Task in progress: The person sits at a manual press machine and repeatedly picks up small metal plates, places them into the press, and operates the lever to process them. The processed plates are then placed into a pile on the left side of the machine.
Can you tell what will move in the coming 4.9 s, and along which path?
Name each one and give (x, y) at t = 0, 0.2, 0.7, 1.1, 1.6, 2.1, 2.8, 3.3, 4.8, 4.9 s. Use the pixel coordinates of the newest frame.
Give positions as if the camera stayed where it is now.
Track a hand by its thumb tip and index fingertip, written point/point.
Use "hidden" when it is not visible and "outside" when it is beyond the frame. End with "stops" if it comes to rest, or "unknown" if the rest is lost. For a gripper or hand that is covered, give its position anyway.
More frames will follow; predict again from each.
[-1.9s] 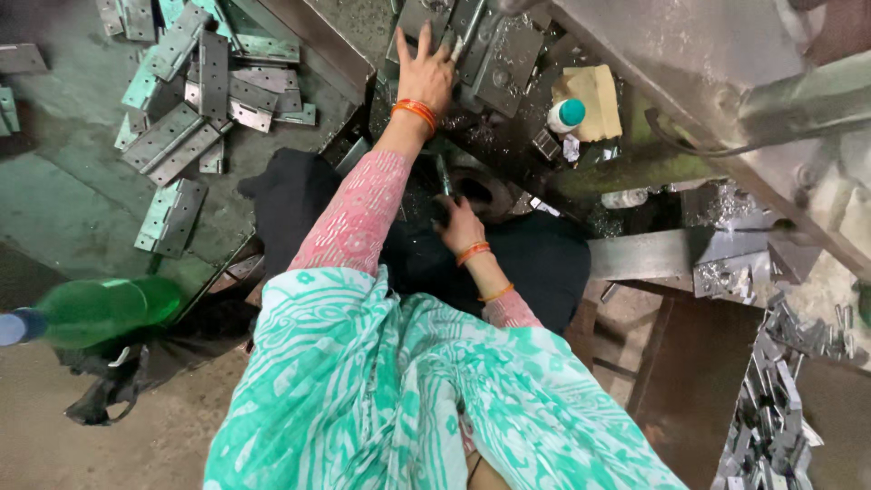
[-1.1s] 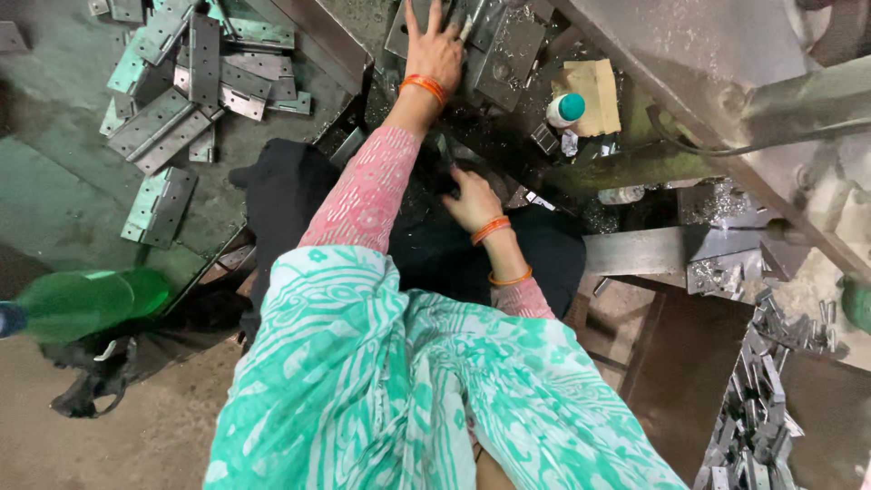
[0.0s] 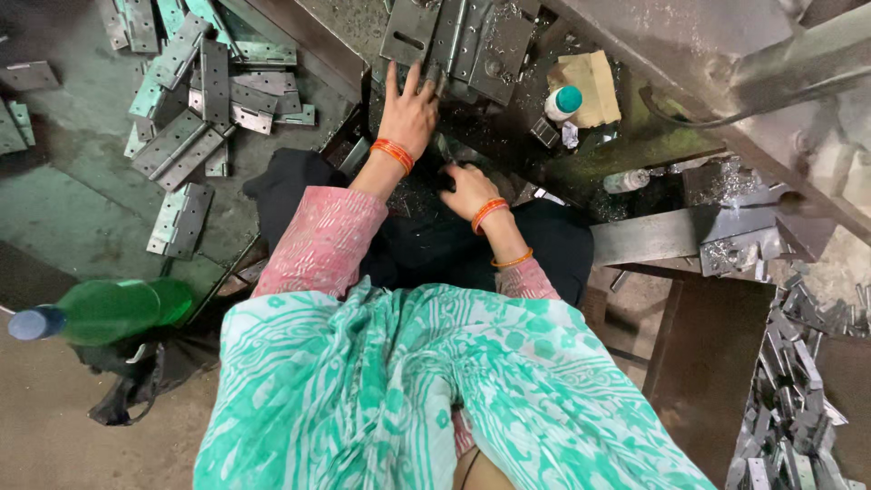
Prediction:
steel hinge: (456, 38) (460, 30) (453, 50) (456, 50) (452, 95) (464, 72) (458, 49) (460, 37) (467, 7) (466, 11)
left hand: (439, 99)/(440, 72) (447, 80)/(450, 46) (435, 98)/(432, 85) (448, 81)/(445, 60) (425, 107)/(423, 92) (430, 73)/(418, 42) (435, 86)/(450, 53) (451, 66)/(449, 44) (462, 31)/(463, 1) (461, 32)/(459, 10)
right hand: (443, 194)/(444, 171) (442, 192)/(447, 166) (440, 177)/(446, 153) (442, 178)/(449, 153) (463, 129)/(473, 109) (484, 92)/(490, 74) (434, 209)/(438, 182) (446, 196)/(451, 167) (440, 209)/(442, 186) (439, 212)/(440, 189)

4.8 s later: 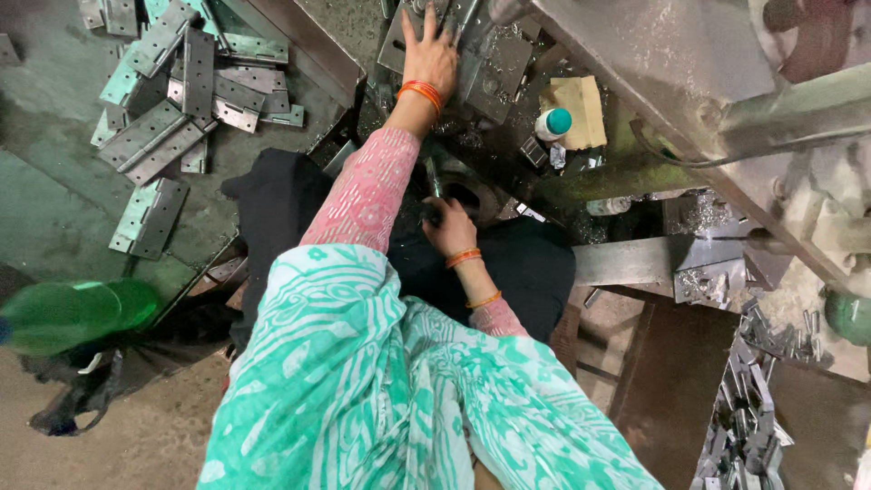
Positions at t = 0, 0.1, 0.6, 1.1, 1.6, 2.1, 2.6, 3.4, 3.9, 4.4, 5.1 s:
metal press lever with black grip: (434, 184) (433, 181) (434, 181) (437, 165) (437, 169) (431, 186) (428, 142) stops
steel hinge: (148, 218) (148, 218) (148, 218) (148, 218) (148, 218) (148, 218) (148, 218) (196, 220) (210, 210) (181, 208) (195, 119)
left hand: (459, 46)/(462, 16) (458, 46)/(458, 25) (459, 45)/(467, 7) (463, 42)/(467, 0) (459, 56)/(456, 36) (456, 51)/(458, 18) (221, 130)/(201, 94) (218, 199)/(186, 168) (227, 213)/(209, 173) (201, 198)/(181, 190) (208, 106)/(189, 87)
right hand: (425, 220)/(428, 196) (423, 222)/(426, 200) (425, 216)/(426, 195) (433, 202)/(437, 179) (436, 206)/(438, 184) (417, 223)/(420, 196) (440, 186)/(442, 166) (442, 186)/(445, 167) (441, 188)/(445, 168) (444, 188)/(447, 168) (436, 190)/(439, 170)

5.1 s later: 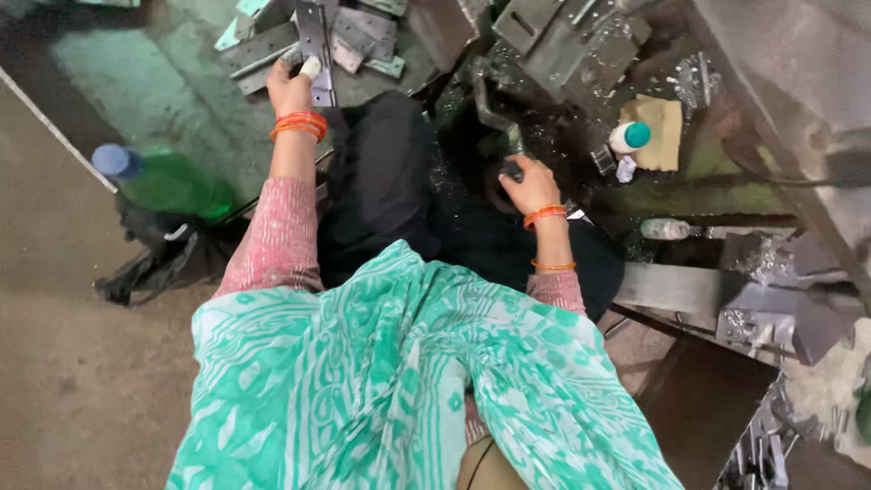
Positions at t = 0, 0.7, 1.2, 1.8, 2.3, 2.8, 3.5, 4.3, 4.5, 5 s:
metal press lever with black grip: (504, 127) (507, 151) (498, 173) (510, 158) (508, 152) (502, 168) (502, 167) (500, 171) (510, 152) (505, 149)
steel hinge: (314, 48) (549, 57) (565, 42) (566, 41) (570, 38) (566, 44) (575, 30) (580, 20) (579, 20) (551, 61)
left hand: (320, 44)/(309, 23) (516, 108)/(526, 90) (528, 86)/(559, 66) (544, 67)/(543, 56) (555, 55)/(560, 36) (557, 57)/(560, 42) (548, 61)/(564, 38) (569, 32)/(578, 15) (561, 45)/(565, 26) (519, 99)/(522, 83)
right hand: (501, 176)/(508, 159) (490, 186)/(498, 166) (475, 206)/(485, 180) (485, 196)/(497, 172) (494, 193)/(506, 174) (480, 208)/(489, 183) (478, 205)/(489, 179) (472, 207)/(482, 182) (489, 191)/(497, 167) (488, 187)/(499, 166)

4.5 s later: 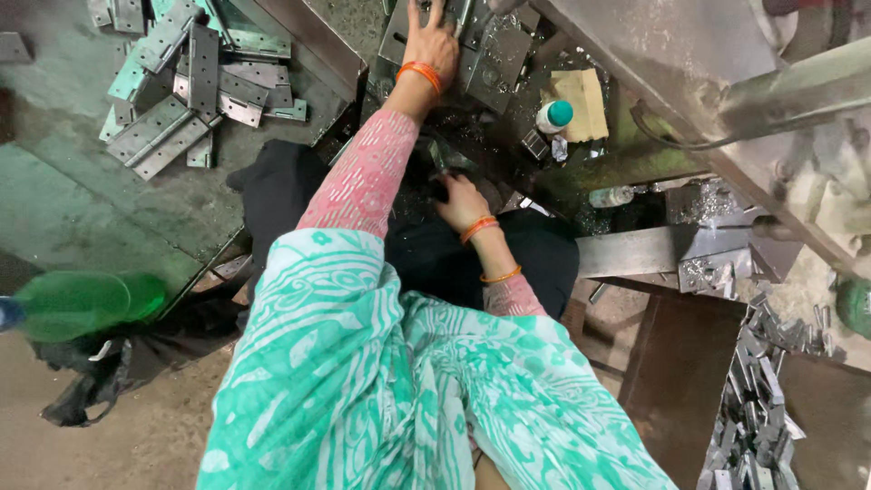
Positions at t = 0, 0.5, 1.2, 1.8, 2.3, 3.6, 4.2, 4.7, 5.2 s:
metal press lever with black grip: (437, 161) (431, 160) (441, 164) (441, 164) (433, 181) (433, 182) (434, 185) (433, 151) (429, 139)
steel hinge: (464, 19) (448, 65) (483, 95) (447, 57) (458, 46) (465, 34) (463, 27) (466, 10) (466, 10)
left hand: (458, 43)/(458, 23) (433, 105)/(432, 89) (451, 82)/(448, 65) (436, 105)/(441, 73) (446, 87)/(443, 62) (456, 55)/(460, 27) (456, 47)/(456, 34) (401, 55)/(409, 20) unknown
right hand: (430, 201)/(431, 176) (427, 198)/(433, 174) (495, 108)/(513, 90) (438, 138)/(443, 107) (416, 220)/(419, 190) (416, 225)/(419, 195) (421, 220)/(423, 193) (442, 194)/(445, 169) (449, 189)/(452, 169)

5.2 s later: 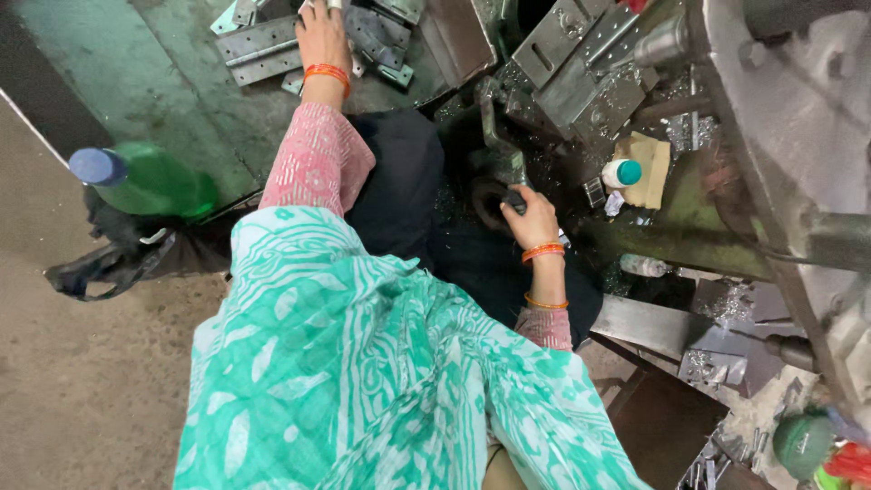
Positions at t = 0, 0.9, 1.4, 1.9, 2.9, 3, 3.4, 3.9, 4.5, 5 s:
metal press lever with black grip: (506, 152) (501, 154) (500, 164) (502, 171) (503, 181) (494, 195) (502, 186) (489, 196) (490, 201) (508, 178)
steel hinge: (331, 7) outside (536, 77) (565, 82) (577, 72) (578, 69) (574, 73) (573, 73) (586, 71) (586, 67)
right hand: (503, 205)/(512, 188) (490, 206)/(500, 187) (482, 200)/(494, 178) (484, 207)/(495, 183) (483, 224)/(496, 201) (471, 231)/(485, 208) (484, 225)/(496, 203) (461, 232)/(474, 208) (465, 232)/(478, 208) (494, 217)/(508, 197)

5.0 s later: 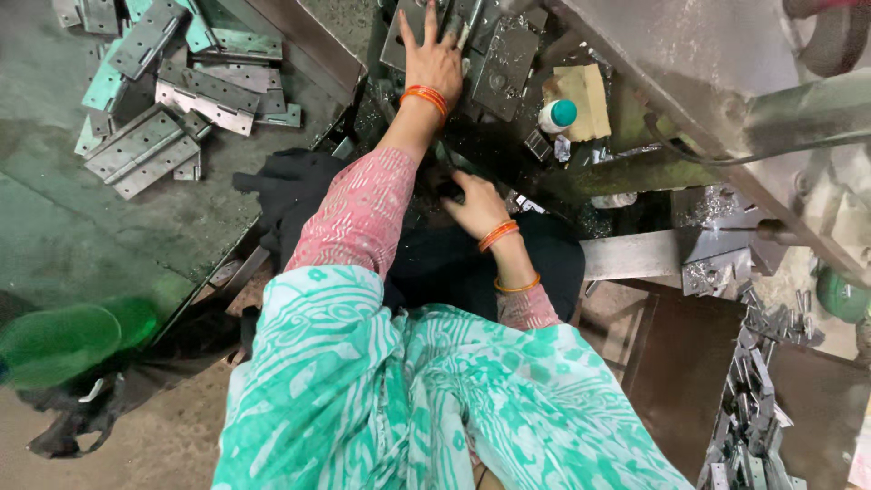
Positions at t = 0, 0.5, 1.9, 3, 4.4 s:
metal press lever with black grip: (444, 163) (443, 173) (425, 151) (432, 166) (429, 165)
steel hinge: (470, 24) (472, 20) (430, 65) (487, 94) (452, 47)
left hand: (461, 54)/(464, 25) (463, 46)/(459, 26) (414, 115)/(412, 95) (443, 80)/(438, 59) (428, 86)/(433, 66)
right hand: (446, 206)/(452, 180) (441, 217)/(442, 195) (418, 201)/(422, 176) (494, 125)/(511, 112) (433, 218)/(439, 190)

